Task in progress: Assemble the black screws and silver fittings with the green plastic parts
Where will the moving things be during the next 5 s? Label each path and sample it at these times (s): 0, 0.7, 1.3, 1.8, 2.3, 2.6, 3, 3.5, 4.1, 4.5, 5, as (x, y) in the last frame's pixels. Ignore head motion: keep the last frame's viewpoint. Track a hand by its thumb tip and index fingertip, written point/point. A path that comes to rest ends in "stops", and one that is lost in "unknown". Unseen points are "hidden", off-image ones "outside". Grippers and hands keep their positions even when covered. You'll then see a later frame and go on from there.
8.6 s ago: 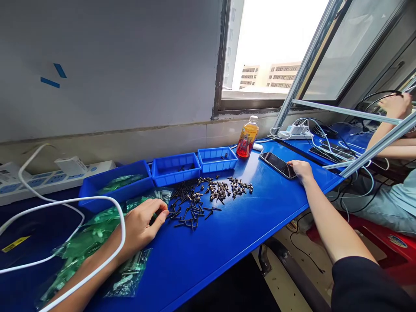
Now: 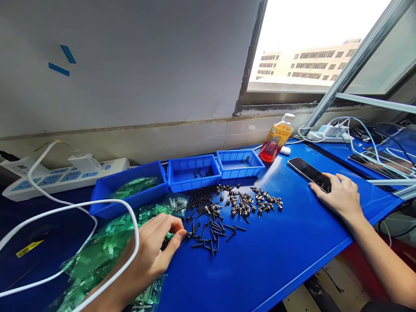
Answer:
black screw: (187, 234) (185, 242) (188, 236) (188, 234) (189, 233) (186, 222) (186, 226) (191, 231) (192, 231) (193, 232) hidden
left hand: (183, 231)/(180, 237) (184, 233)/(177, 249) (184, 231)/(184, 238) (185, 232)/(186, 234) (184, 230)/(188, 232) (179, 221)/(182, 222) (181, 228)/(184, 228) (186, 231)/(189, 233) (187, 234)/(190, 237) (186, 230)/(192, 228) (196, 242)/(197, 242)
right hand: (311, 181)/(320, 175) (311, 181)/(320, 177) (309, 181)/(318, 177) (311, 181)/(318, 176) (304, 179)/(308, 175) (193, 225)/(194, 213) (188, 232)/(189, 226) (192, 237)/(193, 231) (193, 235)/(196, 235) (199, 231)/(198, 233) (211, 191)/(209, 189)

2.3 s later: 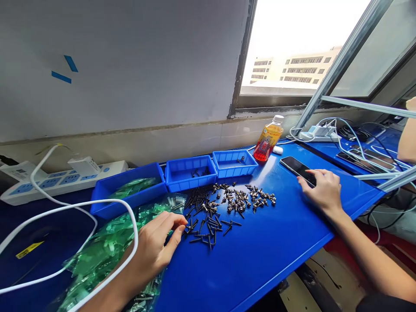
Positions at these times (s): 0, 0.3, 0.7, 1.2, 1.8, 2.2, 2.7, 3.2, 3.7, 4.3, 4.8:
black screw: (187, 227) (184, 217) (184, 221) (189, 226) (190, 225) (190, 226) hidden hidden hidden hidden hidden
left hand: (182, 224)/(185, 227) (177, 216)/(180, 218) (179, 222)/(182, 223) (184, 226)/(187, 228) (185, 228)/(187, 232) (184, 224)/(189, 223) (194, 236)/(195, 237) (191, 229)/(191, 233) (188, 229)/(191, 227) (189, 226)/(192, 228) (187, 229)/(186, 231)
right hand: (295, 176)/(299, 172) (190, 220)/(191, 209) (186, 226)/(187, 221) (189, 230)/(191, 226) (191, 229)/(193, 229) (196, 225)/(195, 227) (207, 188)/(205, 186) (191, 221)/(193, 217) (191, 230)/(198, 226) stops

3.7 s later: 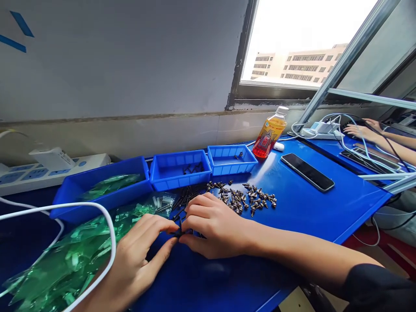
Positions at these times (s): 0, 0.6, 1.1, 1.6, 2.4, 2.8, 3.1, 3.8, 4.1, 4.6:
black screw: (180, 229) (178, 234) (177, 235) (177, 233) (169, 213) (174, 222) stops
left hand: (173, 238)/(177, 235) (173, 234)/(177, 237) (172, 237)/(171, 240) (171, 237)/(173, 237) (163, 219)/(166, 214) (169, 225)/(174, 221) (172, 228)/(174, 219) (171, 230)/(172, 225) (171, 231)/(175, 226) (172, 231)/(175, 228)
right hand: (177, 239)/(186, 233) (177, 240)/(182, 235) (175, 239)/(184, 234) (177, 239)/(182, 233) (172, 218)/(176, 213) (173, 230)/(179, 221) (172, 228)/(179, 220) (175, 226)/(180, 220) (176, 228)/(176, 221) (175, 231)/(175, 224)

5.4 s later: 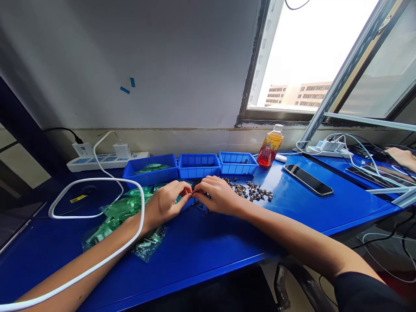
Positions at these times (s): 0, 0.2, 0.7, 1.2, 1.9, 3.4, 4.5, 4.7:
right hand: (192, 194)/(193, 195) (192, 195)/(191, 191) (193, 194)/(194, 191) (193, 194)/(195, 192) (194, 194)/(193, 190) (282, 166)/(284, 166) (196, 194)/(193, 197) (195, 193)/(195, 196)

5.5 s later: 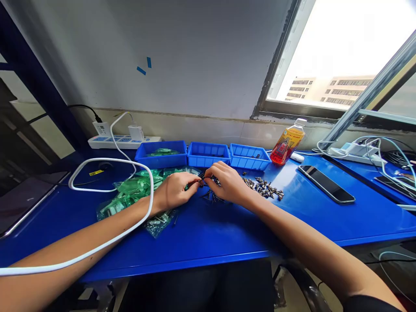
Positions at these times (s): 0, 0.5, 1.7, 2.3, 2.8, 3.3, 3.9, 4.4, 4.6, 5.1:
right hand: (206, 178)/(205, 181) (208, 175)/(204, 178) (206, 177)/(198, 173) (206, 176)/(203, 176) (206, 177)/(203, 178) (204, 179)/(203, 178) (204, 179)/(204, 180) (205, 178)/(202, 178) (204, 178)/(204, 179) (208, 175)/(206, 177)

